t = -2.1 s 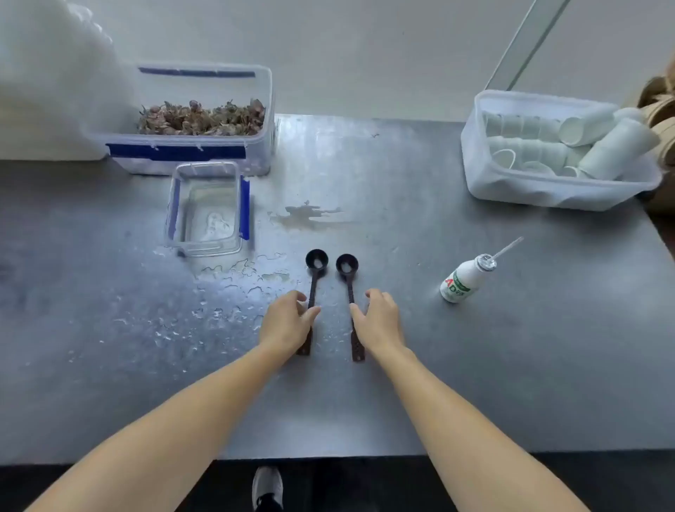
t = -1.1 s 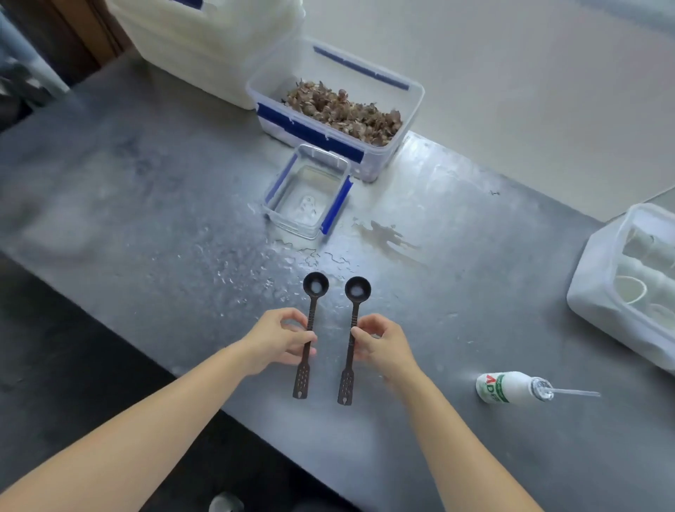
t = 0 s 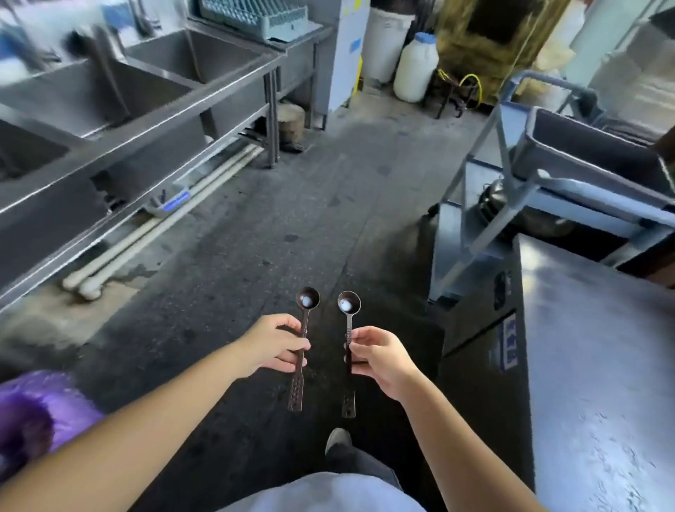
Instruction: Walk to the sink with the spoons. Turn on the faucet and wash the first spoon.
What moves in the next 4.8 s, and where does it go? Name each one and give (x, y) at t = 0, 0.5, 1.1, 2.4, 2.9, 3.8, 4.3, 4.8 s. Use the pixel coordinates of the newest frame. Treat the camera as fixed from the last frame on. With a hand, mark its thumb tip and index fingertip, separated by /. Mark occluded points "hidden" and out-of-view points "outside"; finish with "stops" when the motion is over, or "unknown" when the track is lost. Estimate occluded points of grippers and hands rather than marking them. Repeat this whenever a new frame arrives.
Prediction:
dark brown long-handled spoon: (302, 347) (214, 287) (163, 237) outside outside outside outside outside
dark brown long-handled spoon: (349, 352) (250, 267) (193, 214) outside (14, 111) (21, 119) stops
left hand: (309, 344)/(304, 333) (216, 279)/(211, 277) (164, 228)/(160, 230) outside outside outside outside outside
right hand: (352, 350)/(346, 343) (253, 268)/(247, 264) (197, 217)/(189, 217) (7, 116)/outside (28, 117)/(15, 114) (32, 119)/(28, 124) (37, 117)/(32, 125) (35, 117)/(26, 123)

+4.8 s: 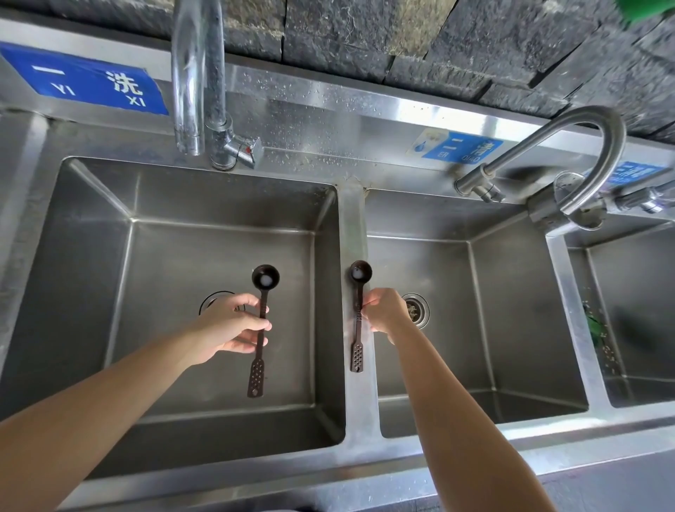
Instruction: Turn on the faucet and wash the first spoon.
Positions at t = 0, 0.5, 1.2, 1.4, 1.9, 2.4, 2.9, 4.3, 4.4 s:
dark brown long-handled spoon: (260, 329) (240, 310) (208, 282) (208, 285) (203, 288) (203, 308) (214, 308) (220, 236) (210, 219)
left hand: (267, 325)/(268, 313) (244, 284)/(240, 288) (216, 247)/(225, 253) (217, 247)/(226, 255) (211, 251)/(221, 258) (213, 266)/(222, 275) (206, 252)/(217, 247) (201, 233)/(225, 223) (212, 211)/(224, 204)
right hand: (373, 315)/(357, 308) (337, 246)/(322, 245) (262, 152)/(255, 152) (265, 151)/(256, 155) (258, 146)/(259, 158) (225, 233)/(214, 246) (206, 283)/(192, 305) (218, 233)/(246, 283) (207, 223)/(228, 281)

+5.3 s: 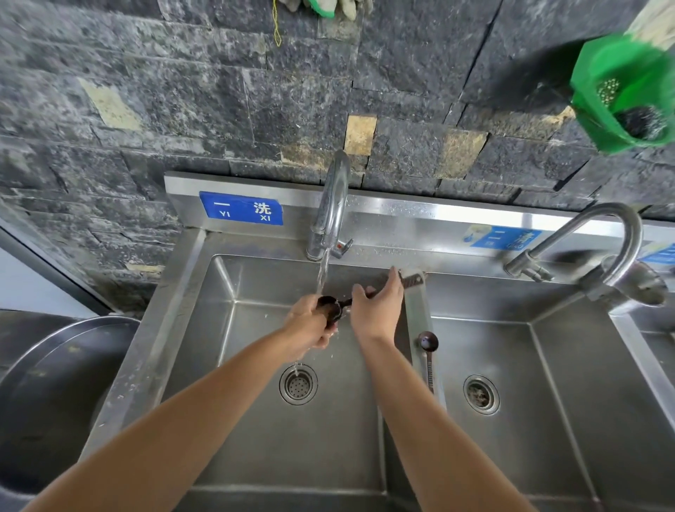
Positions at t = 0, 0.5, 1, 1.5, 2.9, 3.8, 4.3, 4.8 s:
dark brown long-handled spoon: (369, 295) (334, 282) (332, 288) (312, 295) (307, 300) (353, 327) (357, 332) (364, 332)
left hand: (329, 311)/(337, 310) (302, 304)/(311, 304) (290, 309)/(292, 299) (270, 309)/(274, 301) (255, 306)/(260, 299) (314, 272)/(320, 277) (322, 279)/(324, 278) (330, 285)/(331, 280)
right hand: (354, 287)/(388, 268) (312, 297)/(313, 294) (322, 289)/(322, 287) (305, 295)/(306, 297) (358, 299)/(360, 296) (380, 349)/(386, 370) (382, 349)/(391, 375) (393, 353)/(397, 380)

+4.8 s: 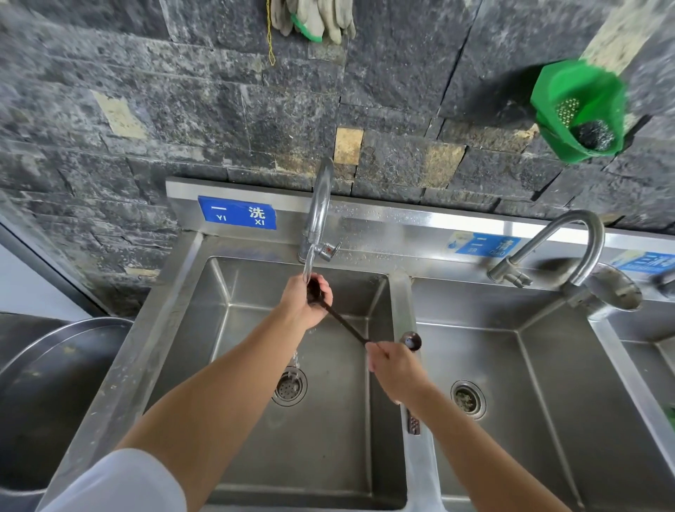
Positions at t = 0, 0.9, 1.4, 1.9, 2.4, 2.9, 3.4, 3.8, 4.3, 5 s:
dark brown long-handled spoon: (346, 324) (355, 321) (348, 308) (368, 292) (337, 279) (310, 283) (279, 289) (264, 293) (333, 300) (335, 321)
left hand: (316, 281)/(316, 276) (313, 303)/(316, 301) (305, 294)/(311, 293) (312, 292)/(329, 295) (291, 283)/(304, 268) (264, 280)/(261, 291) (235, 287)/(231, 298) (218, 290)/(215, 303) (285, 284)/(287, 300) (303, 290)/(304, 284)
right hand: (371, 344)/(374, 368) (387, 333)/(397, 359) (382, 309)/(386, 334) (402, 290)/(407, 305) (368, 279)/(369, 287) (294, 279)/(296, 285) (307, 279)/(306, 284) (308, 292)/(308, 291) (380, 308)/(381, 306) (353, 265)/(353, 265)

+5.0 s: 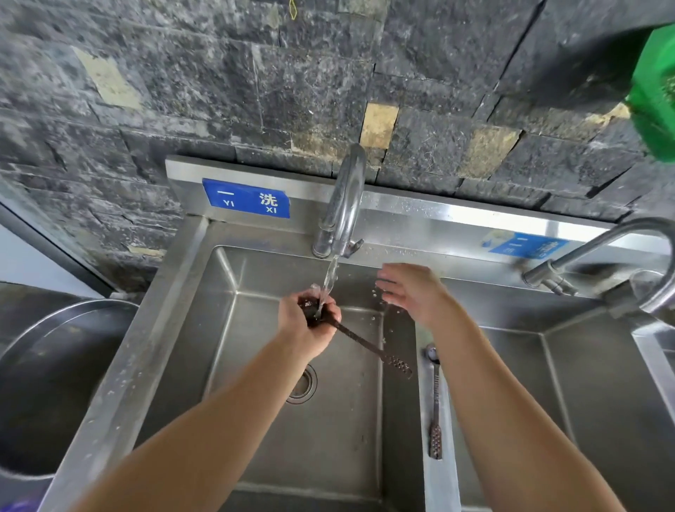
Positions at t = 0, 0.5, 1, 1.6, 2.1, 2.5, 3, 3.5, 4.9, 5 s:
dark brown long-handled spoon: (356, 338) (350, 323) (351, 354) (362, 361) (352, 364) (354, 355) (357, 347) (347, 347) outside hidden
left hand: (321, 300)/(322, 293) (320, 300)/(325, 293) (324, 280)/(329, 289) (337, 286)/(350, 297) (353, 304)/(362, 292) (352, 301)/(374, 273) (359, 280)/(376, 271) (350, 279)/(364, 271) outside outside
right hand: (379, 272)/(379, 271) (348, 243)/(339, 246) (339, 302)/(322, 341) (348, 321)/(355, 355) (347, 332)/(335, 360) (349, 320)/(337, 315) (333, 367)/(333, 357) (330, 395)/(329, 391) outside outside

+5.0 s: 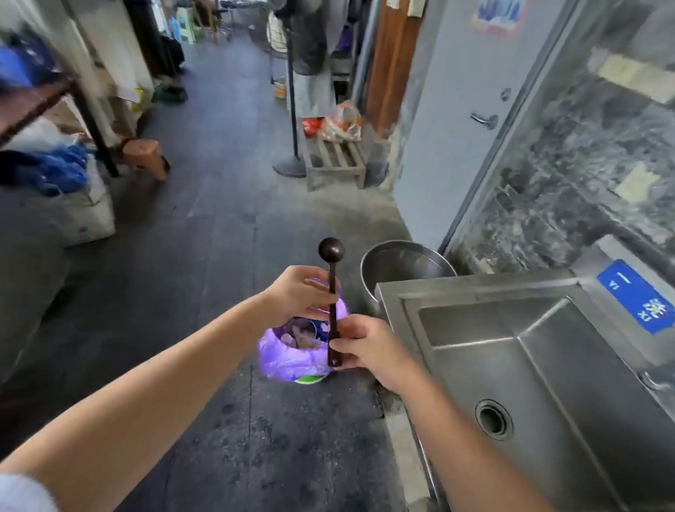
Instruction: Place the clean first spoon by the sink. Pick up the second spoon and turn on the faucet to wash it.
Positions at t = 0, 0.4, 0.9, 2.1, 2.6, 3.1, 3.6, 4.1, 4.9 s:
dark brown long-handled spoon: (333, 301) (86, 345) (32, 351) (486, 321) (468, 278) (464, 279) stops
dark brown long-handled spoon: outside outside outside outside outside outside outside outside (612, 462)
left hand: (335, 301)/(337, 291) (72, 349)/(79, 335) (21, 343)/(27, 333) (496, 318)/(500, 319) (472, 276)/(478, 273) (468, 276)/(472, 273) (548, 360)/(553, 355) outside outside
right hand: (332, 349)/(332, 335) (87, 399)/(81, 387) (28, 408)/(22, 396) (474, 335)/(476, 330) (448, 277)/(455, 277) (447, 281)/(455, 281) (552, 373)/(547, 371) outside (583, 467)/(590, 471)

